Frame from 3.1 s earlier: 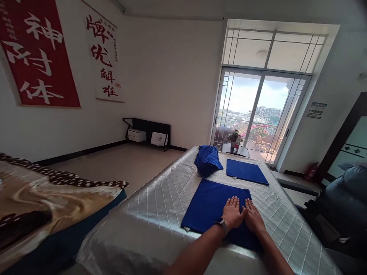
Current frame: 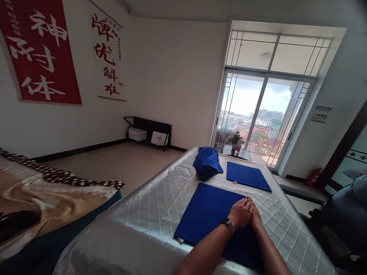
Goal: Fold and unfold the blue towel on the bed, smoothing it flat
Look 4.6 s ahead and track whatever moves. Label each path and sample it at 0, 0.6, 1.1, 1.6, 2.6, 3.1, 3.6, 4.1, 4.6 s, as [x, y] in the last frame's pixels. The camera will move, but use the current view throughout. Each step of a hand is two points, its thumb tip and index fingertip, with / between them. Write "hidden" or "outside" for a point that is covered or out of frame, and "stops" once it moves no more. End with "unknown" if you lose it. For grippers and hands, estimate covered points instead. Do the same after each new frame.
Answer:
left hand: [251, 217]/[252, 210] [213, 191]/[208, 184] [211, 191]/[206, 184] [211, 191]/[206, 184] [255, 206]/[252, 199] [253, 205]/[248, 198] [249, 203]/[242, 196] [219, 192]/[213, 186] [210, 190]/[204, 184]

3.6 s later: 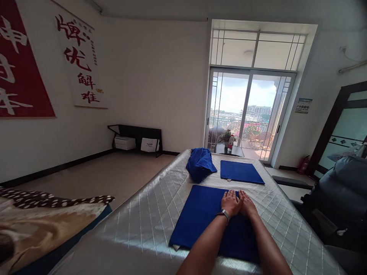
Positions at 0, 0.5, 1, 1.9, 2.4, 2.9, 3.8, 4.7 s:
left hand: [243, 198]/[236, 191] [213, 191]/[207, 186] [204, 191]/[198, 185] [204, 191]/[204, 181] [241, 214]/[241, 207] [210, 203]/[204, 195] [201, 202]/[194, 194] [223, 216]/[217, 205]
right hand: [237, 200]/[239, 192] [237, 198]/[240, 191] [237, 198]/[240, 191] [237, 205]/[240, 197] [240, 207]/[240, 198] [237, 205]/[240, 196] [238, 217]/[242, 207] [239, 217]/[242, 207]

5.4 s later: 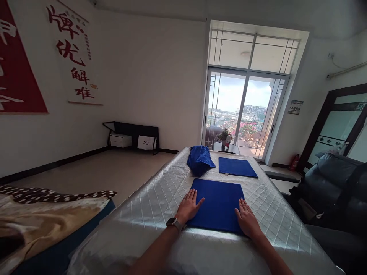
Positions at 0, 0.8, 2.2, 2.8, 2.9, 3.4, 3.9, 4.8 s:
left hand: [204, 200]/[196, 192] [244, 216]/[240, 204] [202, 208]/[194, 196] [242, 224]/[239, 209] [237, 223]/[233, 208] [198, 213]/[191, 200] [200, 216]/[189, 200] [204, 206]/[195, 196]
right hand: [236, 211]/[239, 201] [239, 217]/[238, 206] [238, 221]/[241, 209] [240, 223]/[240, 211] [239, 222]/[240, 210] [239, 221]/[240, 210] [238, 213]/[239, 202] [235, 205]/[238, 197]

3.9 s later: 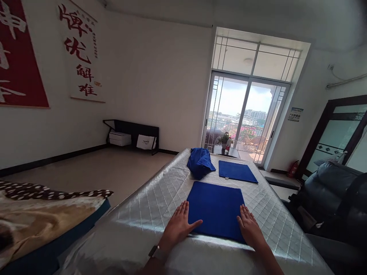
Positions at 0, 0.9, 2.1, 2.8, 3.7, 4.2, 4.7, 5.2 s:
left hand: [200, 221]/[189, 203] [205, 210]/[195, 199] [201, 199]/[194, 191] [200, 199]/[194, 191] unknown
right hand: [239, 219]/[240, 208] [235, 210]/[238, 203] [235, 211]/[238, 203] [232, 194]/[235, 188] [233, 197]/[235, 190] [232, 199]/[234, 190] [231, 194]/[235, 189] unknown

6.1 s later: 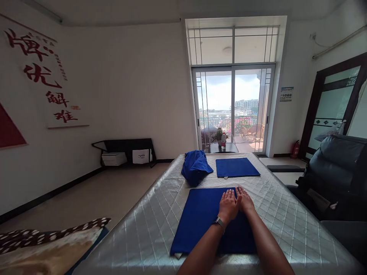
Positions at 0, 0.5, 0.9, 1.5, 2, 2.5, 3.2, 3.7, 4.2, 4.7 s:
left hand: [239, 198]/[233, 191] [209, 197]/[201, 191] [200, 197]/[191, 192] [199, 196]/[192, 188] [243, 208]/[240, 198] [211, 208]/[203, 200] [200, 209]/[192, 201] [229, 216]/[223, 204] [223, 223]/[216, 210] [197, 227]/[188, 213]
right hand: [233, 196]/[236, 188] [232, 195]/[236, 187] [234, 194]/[236, 186] [235, 208]/[240, 198] [241, 211]/[240, 199] [236, 208]/[240, 197] [237, 218]/[242, 206] [239, 222]/[241, 209] stops

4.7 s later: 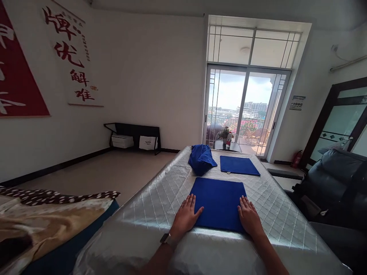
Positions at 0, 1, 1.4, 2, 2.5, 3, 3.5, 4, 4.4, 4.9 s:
right hand: [239, 208]/[240, 199] [240, 219]/[242, 208] [240, 217]/[244, 207] [239, 218]/[243, 208] [239, 218]/[244, 208] [242, 222]/[243, 209] [241, 220]/[243, 209] unknown

